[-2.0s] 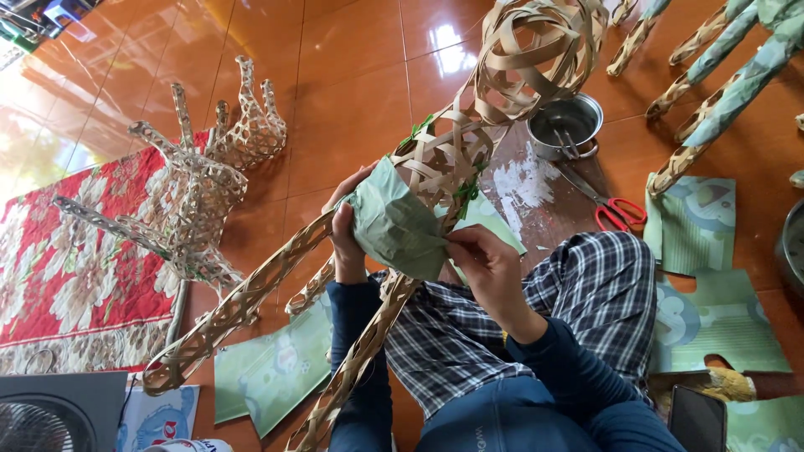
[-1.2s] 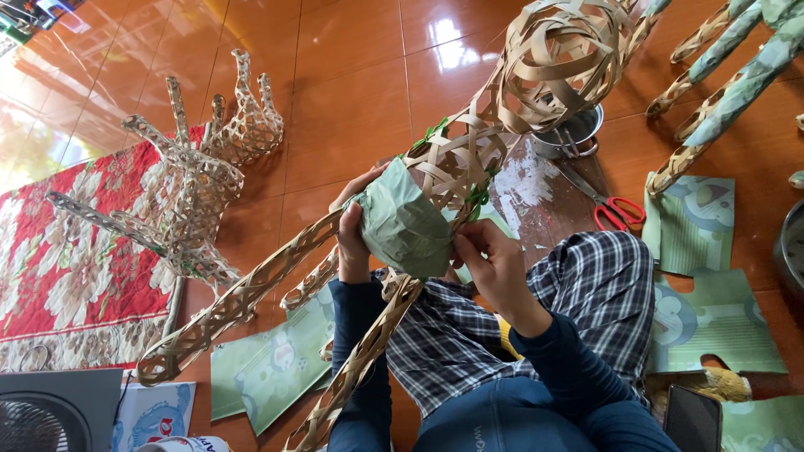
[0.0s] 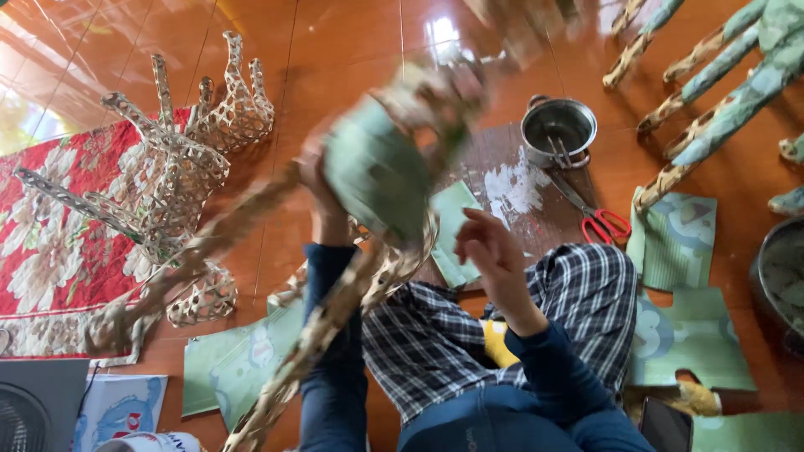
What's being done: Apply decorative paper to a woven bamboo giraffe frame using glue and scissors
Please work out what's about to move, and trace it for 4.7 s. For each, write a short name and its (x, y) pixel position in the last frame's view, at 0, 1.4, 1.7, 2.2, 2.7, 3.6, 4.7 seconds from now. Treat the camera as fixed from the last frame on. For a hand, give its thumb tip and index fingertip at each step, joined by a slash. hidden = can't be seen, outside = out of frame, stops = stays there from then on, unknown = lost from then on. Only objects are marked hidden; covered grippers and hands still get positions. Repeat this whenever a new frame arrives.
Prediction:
woven bamboo giraffe frame: (408, 138) (325, 138) stops
crumpled green paper piece: (374, 173) (297, 138) stops
green patterned paper sheet: (452, 230) (452, 230) (433, 226) (434, 227) (441, 230) stops
pair of dark chopsticks: (559, 151) (559, 151) (559, 151) (559, 151) (559, 151) (559, 151) (531, 150)
left hand: (337, 153)/(339, 150) (313, 240)/(324, 239) (411, 249)/(414, 253) (436, 257)/(433, 253) (445, 258)/(427, 254) (444, 267)/(432, 250) (424, 260)/(410, 240)
right hand: (464, 240)/(459, 214) (407, 232)/(416, 214) (432, 258)/(435, 233) (444, 255)/(439, 237) (449, 261)/(447, 240) (433, 199)/(422, 183) (537, 169)/(541, 167)

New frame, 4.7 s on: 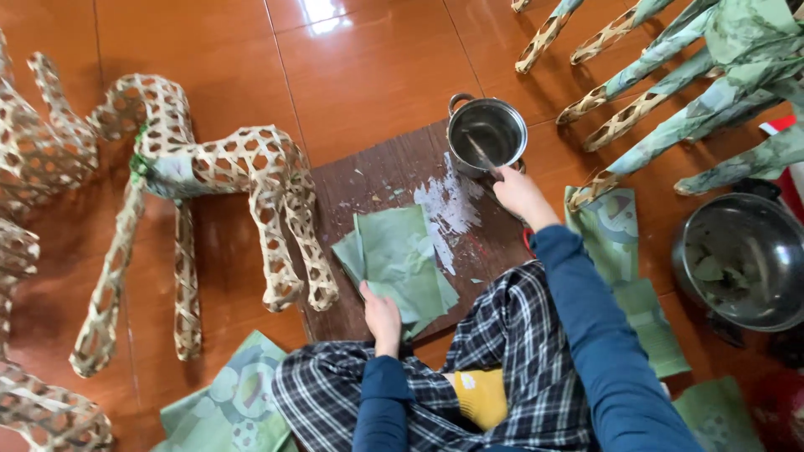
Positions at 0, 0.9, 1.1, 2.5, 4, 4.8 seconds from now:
green patterned paper sheet: (400, 261) (406, 251) (407, 256) (413, 246) (409, 237) (407, 243)
pair of dark chopsticks: (485, 158) (416, 288) (421, 292) (425, 328) (440, 218) (482, 145)
left hand: (385, 298)/(363, 278) (389, 269)/(368, 264) (382, 263)/(363, 251) (399, 287)/(399, 282) (393, 279)/(395, 277) (388, 278)/(389, 276)
right hand: (496, 181)/(496, 175) (446, 324)/(441, 300) (454, 333)/(448, 306) (454, 356)/(445, 340) (452, 247)/(451, 238) (490, 165)/(492, 156)

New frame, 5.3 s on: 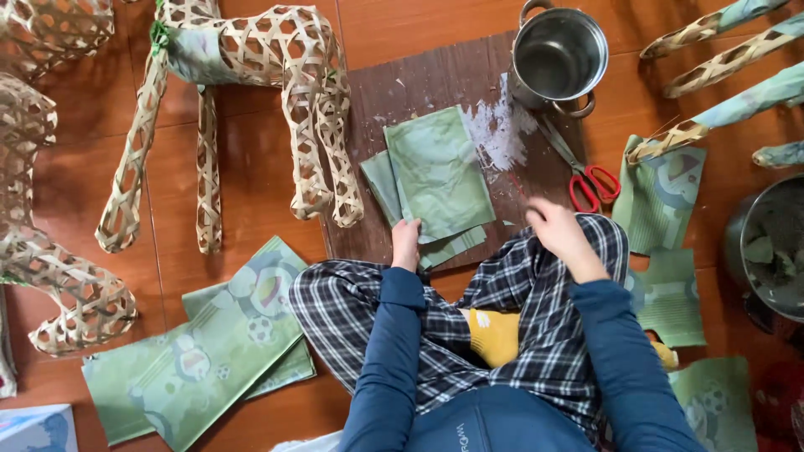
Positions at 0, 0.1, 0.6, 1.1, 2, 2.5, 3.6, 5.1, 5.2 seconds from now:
woven bamboo giraffe frame: (241, 53) (241, 53) (241, 53) (241, 53) (241, 53) (290, 74) (376, 133) (360, 133) (363, 131)
crumpled green paper piece: (196, 55) (196, 55) (196, 55) (196, 55) (196, 55) (245, 73) (327, 137) (312, 139) (312, 136)
green patterned paper sheet: (438, 173) (438, 169) (419, 165) (420, 166) (420, 188) (466, 236) (443, 216) (437, 169) (439, 173)
pair of dark chopsticks: (505, 180) (484, 170) (443, 168) (452, 240) (588, 93) stops
left hand: (420, 213)/(410, 211) (419, 214)/(409, 213) (416, 218)/(415, 218) (413, 219)/(411, 218) (421, 221)/(428, 226) (346, 178)/(342, 169) (410, 204)/(396, 174) (454, 190)/(419, 166) (456, 191)/(424, 168)
right hand: (523, 218)/(520, 206) (508, 210)/(505, 195) (474, 212)/(464, 185) (486, 272)/(481, 258) (455, 236)/(432, 221) (480, 199)/(478, 195) (439, 119)/(436, 79) (436, 194)/(456, 178) (450, 221)/(454, 204)

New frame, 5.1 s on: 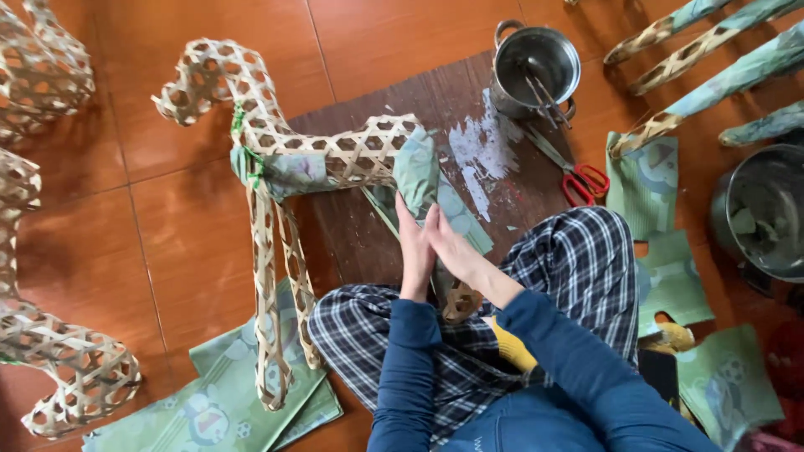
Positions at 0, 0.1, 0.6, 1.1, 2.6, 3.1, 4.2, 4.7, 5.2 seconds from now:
woven bamboo giraffe frame: (337, 161) (339, 158) (336, 158) (340, 157) (253, 124) (237, 119) (245, 130) stops
crumpled green paper piece: (289, 172) (290, 169) (287, 169) (291, 169) (212, 135) (192, 129) (204, 142) stops
green patterned paper sheet: (418, 186) (421, 190) (426, 205) (424, 196) (331, 142) (311, 147) (325, 160) stops
green patterned paper sheet: (459, 220) (459, 220) (459, 220) (459, 220) (432, 215) (430, 218) (450, 203) (425, 193) (443, 197)
pair of dark chopsticks: (544, 98) (544, 98) (544, 98) (544, 98) (544, 98) (544, 98) (550, 85) (545, 102) (442, 224)
left hand: (438, 203)/(400, 185) (439, 204)/(405, 186) (431, 202)/(423, 194) (420, 206)/(431, 212) (347, 166)/(309, 153) (288, 154)/(267, 144) (432, 254)/(427, 237) (423, 242)/(402, 222) (429, 242)/(412, 229)
right hand: (422, 209)/(437, 192) (438, 234)/(439, 217) (447, 216)/(454, 207) (438, 207)/(434, 203) (480, 246)/(478, 245) (477, 254)/(473, 246) (563, 103)/(563, 103) (563, 119)/(560, 116) (484, 251)/(464, 224)

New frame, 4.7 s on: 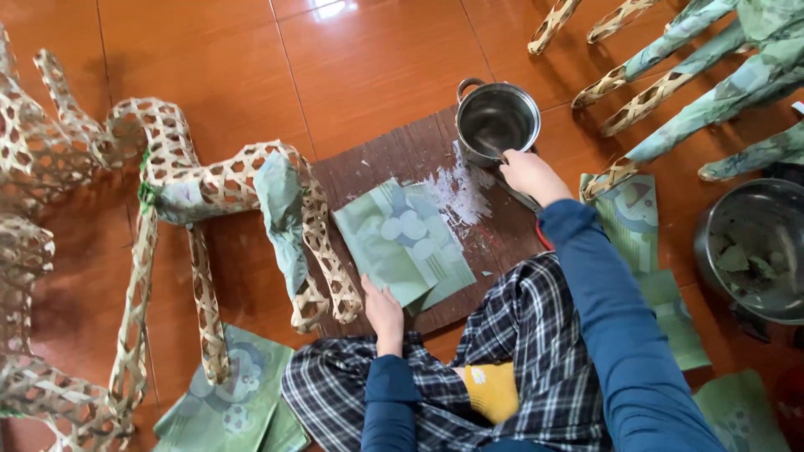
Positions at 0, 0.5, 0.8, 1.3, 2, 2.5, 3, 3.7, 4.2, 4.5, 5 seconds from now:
green patterned paper sheet: (387, 242) (408, 244) (403, 249) (410, 243) (403, 241) (402, 240) (406, 240) (410, 241) (412, 245) (404, 247) (449, 301)
pair of dark chopsticks: (494, 152) (403, 272) (401, 219) (418, 213) (442, 205) (425, 223) (427, 276) (466, 162) (510, 170) (510, 177) (510, 177)
left hand: (386, 290)/(364, 272) (396, 289)/(380, 277) (397, 280)/(399, 281) (387, 282)/(396, 284) (390, 282)/(391, 286) (389, 281)/(393, 282) (387, 282)/(394, 283) (398, 275)/(404, 277) (404, 280)/(410, 281) (404, 280)/(412, 279) (92, 413)/(50, 428)
right hand: (509, 168)/(508, 164) (446, 296)/(424, 271) (418, 256)/(413, 239) (467, 328)/(461, 326) (450, 241)/(439, 218) (443, 263)/(437, 246) (455, 312)/(450, 294) (482, 185)/(472, 186) (542, 172)/(511, 171) (428, 310)/(427, 275) (503, 337)/(489, 332)

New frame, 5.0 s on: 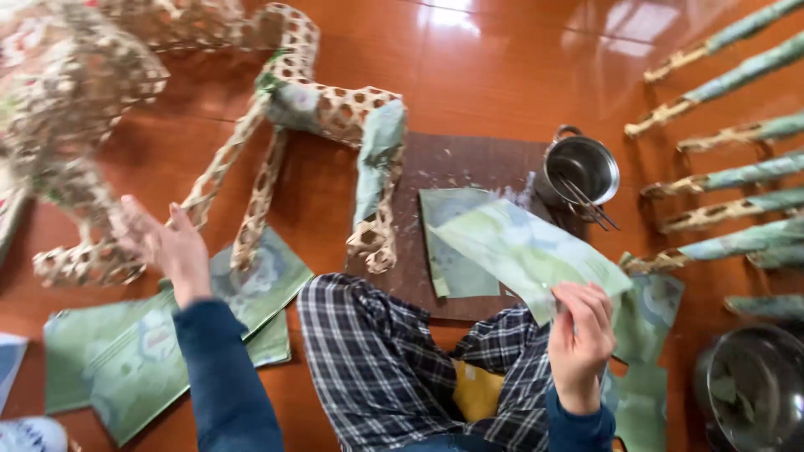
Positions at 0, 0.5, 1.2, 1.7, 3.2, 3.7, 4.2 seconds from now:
woven bamboo giraffe frame: (329, 112) (404, 99) (372, 189) (379, 193) (402, 175) (389, 166) (388, 154)
crumpled green paper piece: (294, 105) (362, 100) (347, 220) (325, 242) (370, 193) (359, 183) (361, 168)
green patterned paper sheet: (378, 157) (485, 100) (472, 155) (475, 154) (515, 179) (499, 168) (495, 158)
green patterned paper sheet: (528, 255) (503, 316) (402, 285) (367, 269) (384, 247) (364, 223) (355, 210)
left hand: (180, 211)/(148, 202) (398, 176)/(386, 158) (339, 273)/(354, 268) (330, 255)/(320, 222) (363, 214)/(344, 207) (339, 218)/(349, 218) (351, 255)/(344, 244)
right hand: (557, 305)/(553, 290) (537, 354)/(524, 340) (344, 234)/(341, 231) (318, 214)/(312, 203) (448, 279)/(434, 270) (388, 225)/(383, 226) (365, 260)/(368, 240)

